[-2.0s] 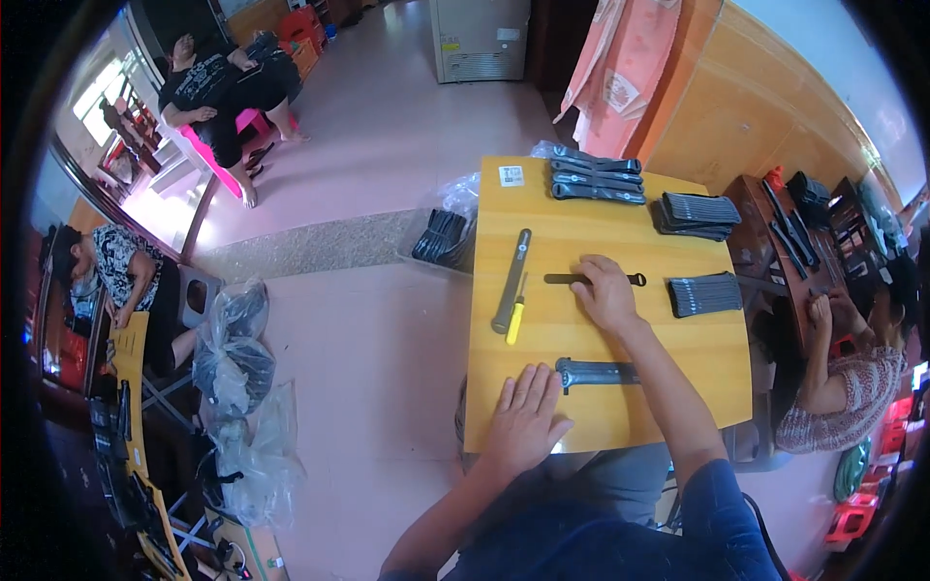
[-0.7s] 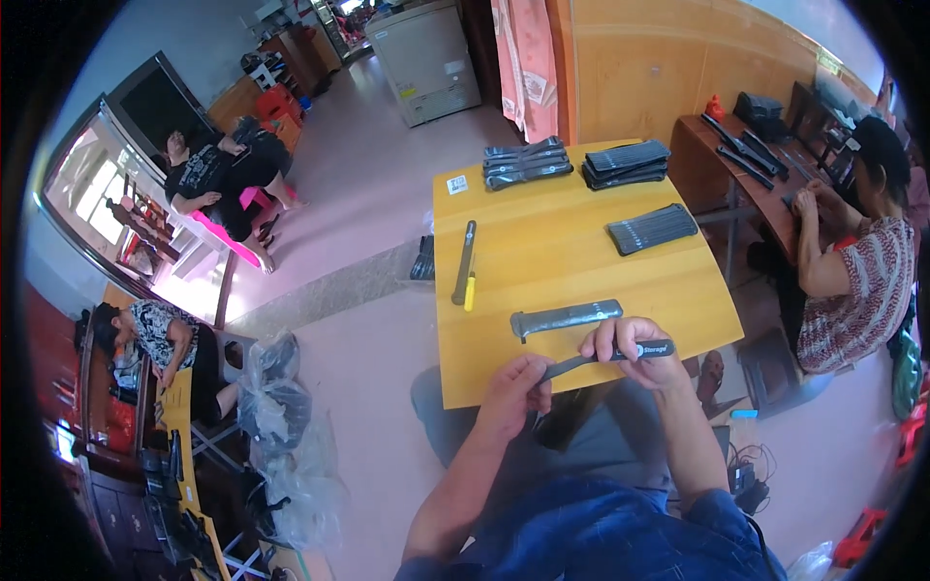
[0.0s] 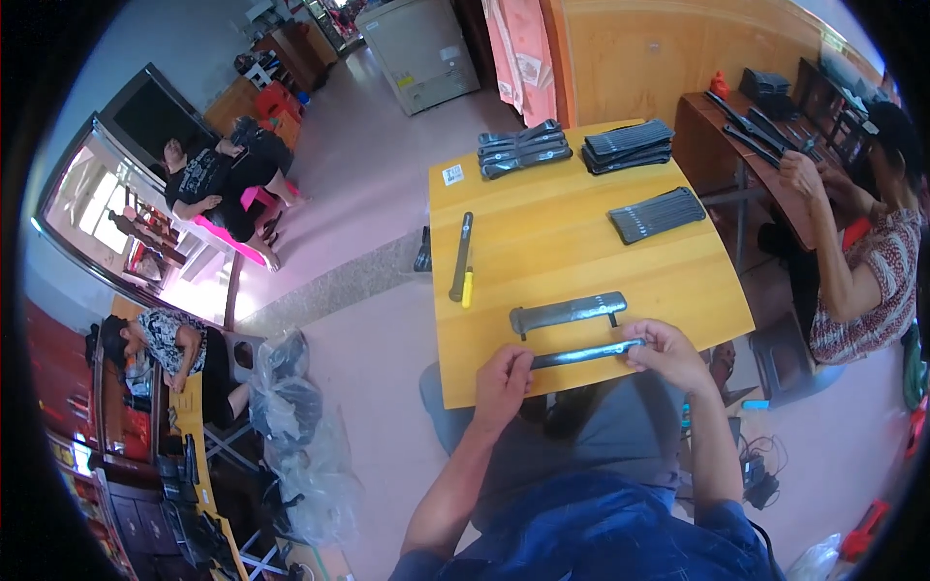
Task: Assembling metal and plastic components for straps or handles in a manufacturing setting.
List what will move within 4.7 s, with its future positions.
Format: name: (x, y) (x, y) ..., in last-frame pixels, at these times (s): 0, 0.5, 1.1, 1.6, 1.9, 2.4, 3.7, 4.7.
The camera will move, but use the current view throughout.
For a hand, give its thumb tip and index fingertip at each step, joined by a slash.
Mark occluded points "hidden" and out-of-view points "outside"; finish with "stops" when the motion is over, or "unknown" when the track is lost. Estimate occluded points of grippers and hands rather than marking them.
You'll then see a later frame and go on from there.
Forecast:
black strap with white logo: (584, 354) (568, 336) stops
left hand: (526, 354)/(530, 357) (512, 344)/(516, 344) (512, 337)/(515, 349) (515, 335)/(513, 343) stops
right hand: (631, 349)/(624, 333) (619, 320)/(617, 317) (620, 315)/(617, 314) (623, 311)/(620, 312) (627, 310)/(624, 311) (629, 310)/(626, 312) (627, 311)/(625, 313) (623, 314)/(624, 319)

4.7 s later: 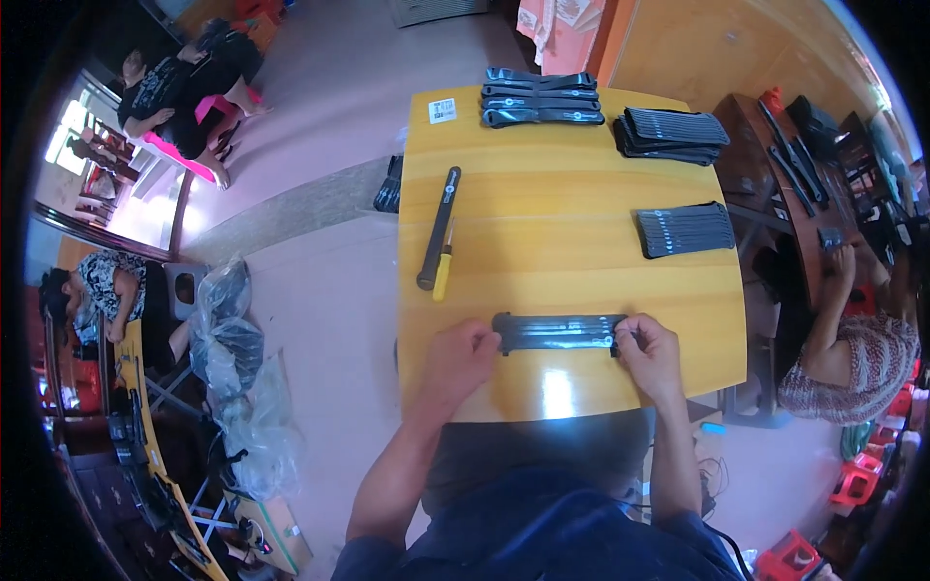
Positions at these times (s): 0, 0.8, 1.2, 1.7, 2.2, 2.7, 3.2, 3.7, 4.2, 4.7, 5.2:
left hand: (494, 338)/(490, 340) (487, 330)/(482, 340) (492, 325)/(484, 332) (495, 324)/(484, 328) (494, 321)/(486, 324) (497, 317)/(485, 323) (499, 317)/(485, 322) (492, 322)/(483, 324) (480, 333)/(476, 337) (490, 355)/(486, 359) (494, 370)/(489, 371)
right hand: (619, 331)/(618, 336) (616, 326)/(616, 330) (616, 322)/(619, 324) (617, 318)/(623, 320) (615, 317)/(620, 317) (618, 314)/(627, 317) (618, 316)/(633, 318) (629, 316)/(644, 314) (595, 305)/(601, 287) (570, 289)/(573, 273) (570, 294)/(571, 273)

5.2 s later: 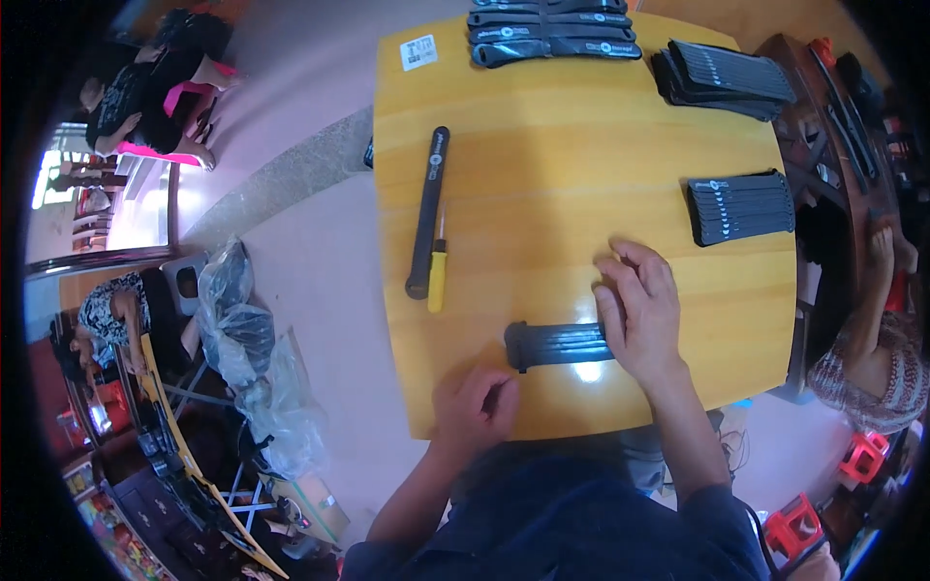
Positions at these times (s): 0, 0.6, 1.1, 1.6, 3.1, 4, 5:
left hand: (512, 380)/(506, 382) (499, 390)/(495, 390) (494, 382)/(489, 384) (493, 369)/(490, 371) (507, 377)/(504, 377) (512, 361)/(502, 361) (512, 362)/(504, 360)
right hand: (604, 289)/(606, 263) (657, 279)/(640, 271) (757, 309)/(734, 300) (544, 302)/(563, 239) (578, 252)/(597, 207) (584, 338)/(602, 285) (641, 326)/(678, 273)

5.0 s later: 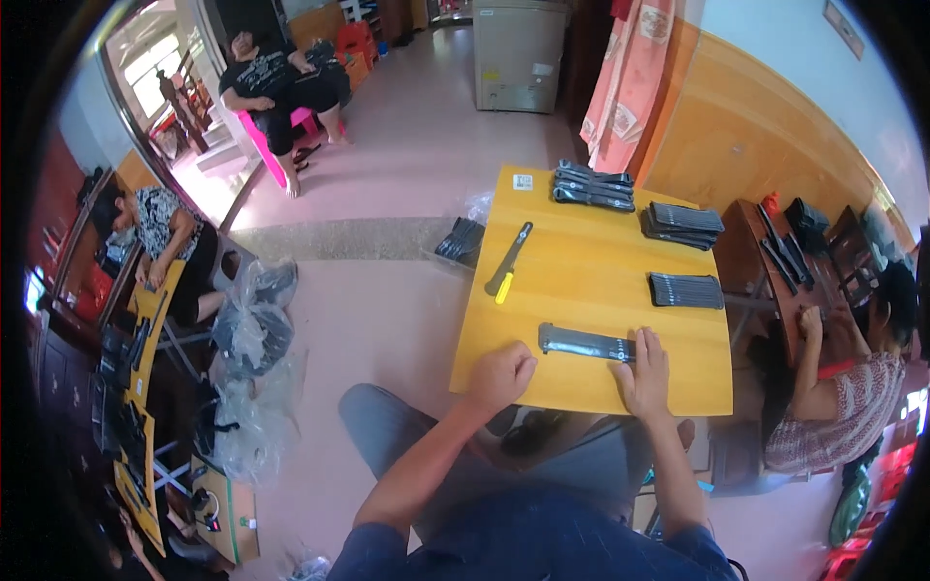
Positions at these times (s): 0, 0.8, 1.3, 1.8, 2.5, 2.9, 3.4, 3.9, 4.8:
long black strap with white logo: (510, 257) (509, 262) (560, 329) (582, 368) (602, 354) (612, 367) (602, 386) stops
yellow-handled awl: (506, 283) hidden hidden hidden (557, 377) (549, 387) (548, 393) (551, 397) (558, 394)
left hand: (531, 361)/(525, 361) (493, 291)/(486, 285) (542, 354)/(546, 353) (556, 396)/(564, 386) (545, 396)/(552, 386) (541, 399)/(545, 388) (542, 405)/(543, 396) (544, 409)/(548, 398) (547, 411)/(553, 396)
right hand: (616, 365)/(642, 332) (623, 363)/(635, 345) (591, 327)/(592, 309) (596, 334)/(581, 325) (595, 355)/(589, 339) (595, 368)/(590, 358) (579, 390)/(578, 378) stops

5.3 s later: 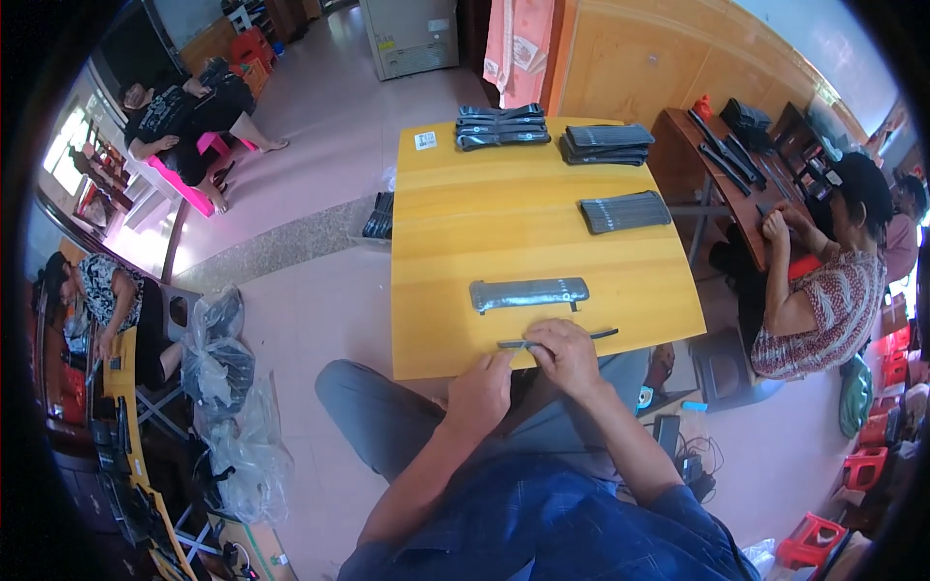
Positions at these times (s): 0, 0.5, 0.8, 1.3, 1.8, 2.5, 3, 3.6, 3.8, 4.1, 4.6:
left hand: (506, 373)/(510, 354) (506, 371)/(509, 356) (503, 370)/(505, 355) (463, 333)/(460, 318) (460, 321)/(458, 310) (459, 320)/(457, 308) (496, 366)/(500, 349) (500, 368)/(506, 354) (503, 367)/(508, 350) (505, 361)/(506, 340) (506, 355)/(507, 344)

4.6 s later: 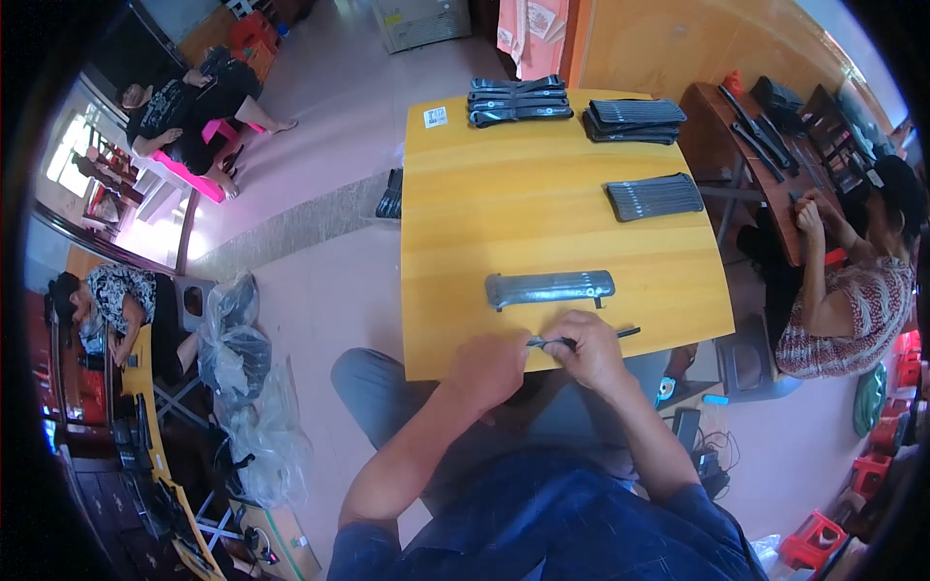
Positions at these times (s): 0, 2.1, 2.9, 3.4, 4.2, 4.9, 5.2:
long black strap with white logo: (575, 340) (568, 335) (560, 354) (530, 362) (551, 373) (558, 357) (523, 360)
short black strap with loop end: hidden hidden hidden hidden (579, 332) (669, 242) (671, 273)
left hand: (523, 354)/(525, 341) (504, 346)/(516, 340) (518, 359)/(504, 368) (526, 365)/(519, 376) (533, 380)/(526, 393) (481, 394)/(491, 404) (450, 378)/(459, 393)
right hand: (549, 349)/(550, 340) (529, 334)/(532, 332) (527, 351)/(531, 350) (533, 356)/(535, 358) (582, 332)/(586, 345) (709, 237)/(703, 244) (705, 245)/(708, 254)

